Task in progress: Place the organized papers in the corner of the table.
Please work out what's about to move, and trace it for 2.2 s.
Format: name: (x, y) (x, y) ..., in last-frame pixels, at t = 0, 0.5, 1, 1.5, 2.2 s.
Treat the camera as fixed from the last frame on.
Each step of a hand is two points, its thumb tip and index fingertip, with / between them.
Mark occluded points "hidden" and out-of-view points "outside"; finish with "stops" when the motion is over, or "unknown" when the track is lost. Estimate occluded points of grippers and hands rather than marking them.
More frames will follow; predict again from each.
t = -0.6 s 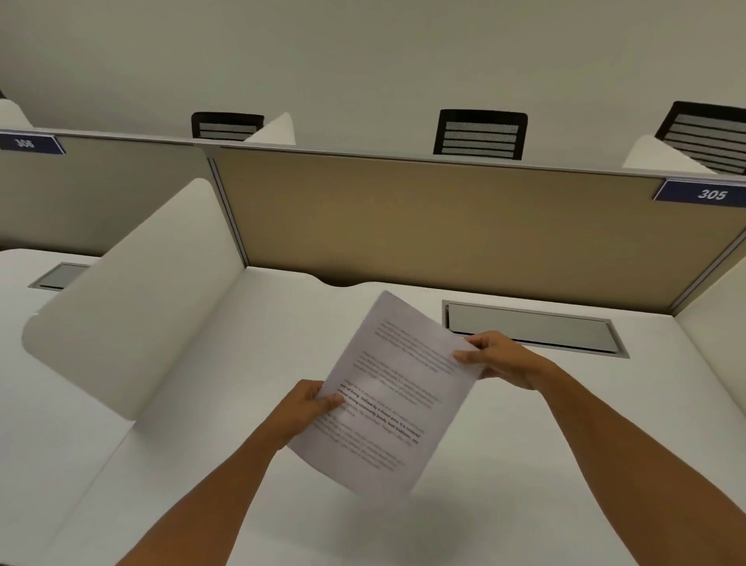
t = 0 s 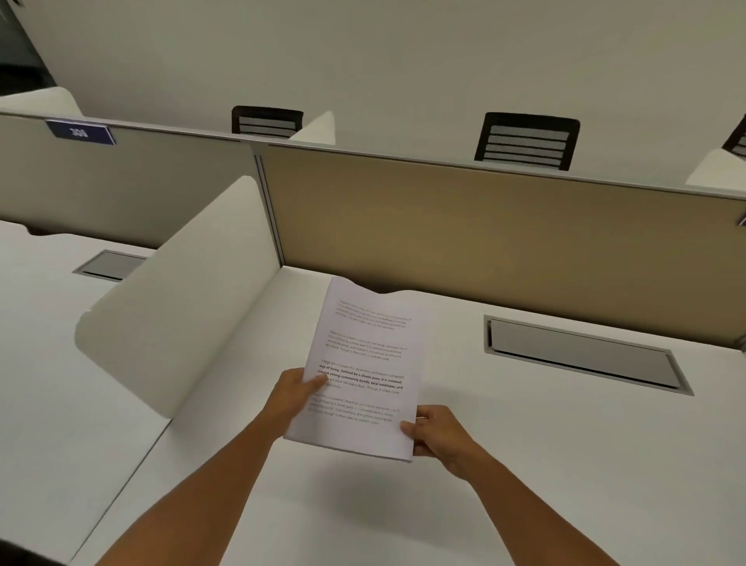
stack of printed white papers: (362, 370) (317, 346) (297, 311) stops
left hand: (327, 377)/(328, 381) (279, 354)/(276, 359) (263, 322)/(254, 322) (264, 315)/(260, 316) (260, 323)/(252, 318)
right hand: (403, 427)/(395, 418) (350, 385)/(348, 377) (321, 341)/(319, 339) (312, 335)/(313, 332) (317, 343)/(319, 344)

